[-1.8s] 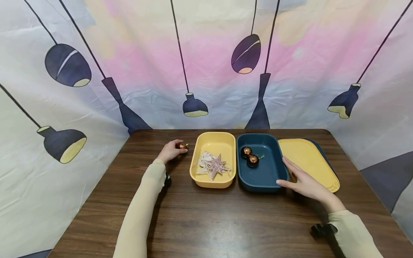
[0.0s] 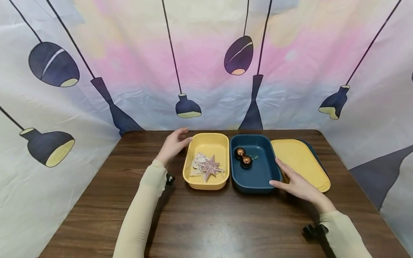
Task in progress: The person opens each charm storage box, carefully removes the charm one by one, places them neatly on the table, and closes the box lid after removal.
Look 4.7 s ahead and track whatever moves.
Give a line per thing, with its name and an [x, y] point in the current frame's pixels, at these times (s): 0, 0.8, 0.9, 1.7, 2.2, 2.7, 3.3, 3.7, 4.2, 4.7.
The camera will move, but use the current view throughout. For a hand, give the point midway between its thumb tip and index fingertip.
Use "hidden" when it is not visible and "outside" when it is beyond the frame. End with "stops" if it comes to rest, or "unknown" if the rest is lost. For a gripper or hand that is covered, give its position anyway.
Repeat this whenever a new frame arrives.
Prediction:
shiny copper ball ornament: [246, 162] [246, 162] [246, 162] [246, 162] [246, 162] [246, 162] [252, 165] [251, 166] [251, 159] [244, 145]
left hand: [185, 133] [236, 129] [241, 131] [246, 146] [247, 152] [252, 159] [249, 170] [247, 171] [249, 165] [243, 148]

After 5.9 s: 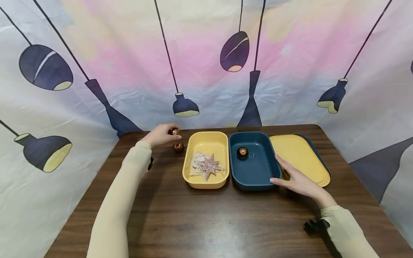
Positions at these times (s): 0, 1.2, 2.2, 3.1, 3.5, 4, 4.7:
shiny copper ball ornament: [175, 132] [167, 149] [163, 149] [160, 148] stops
left hand: [175, 132] [167, 148] [165, 148] [160, 147] [160, 144] [171, 132] [202, 118]

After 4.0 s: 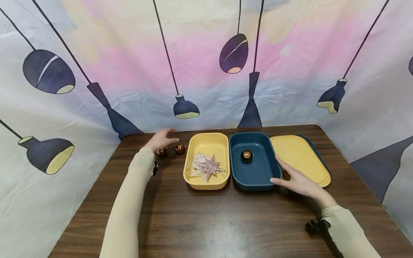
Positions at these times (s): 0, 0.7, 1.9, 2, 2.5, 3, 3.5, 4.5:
shiny copper ball ornament: [247, 156] [247, 156] [247, 156] [247, 156] [247, 156] [247, 158] [248, 156] [235, 139]
left hand: [172, 134] [202, 120] [245, 133] [246, 136] [248, 145] [247, 152] [249, 158] [233, 139]

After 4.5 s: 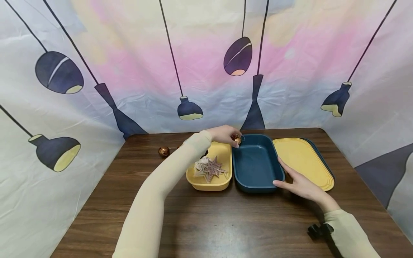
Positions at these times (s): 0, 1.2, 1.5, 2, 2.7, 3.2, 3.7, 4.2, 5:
shiny copper ball ornament: [237, 140] [180, 133] [175, 140] [173, 148] [174, 156] stops
left hand: [236, 141] [178, 131] [172, 138] [170, 147] [170, 154] [170, 158] [170, 158] [170, 157] [171, 146]

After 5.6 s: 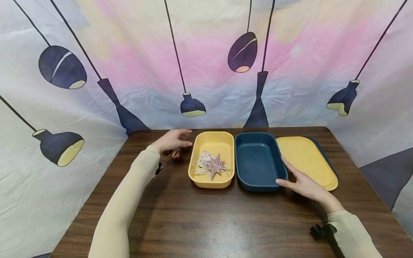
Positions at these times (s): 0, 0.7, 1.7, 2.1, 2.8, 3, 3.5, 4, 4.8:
left hand: [187, 137] [202, 140] [215, 155] [221, 162] [222, 162] [222, 159] [227, 159] [225, 164] [219, 163]

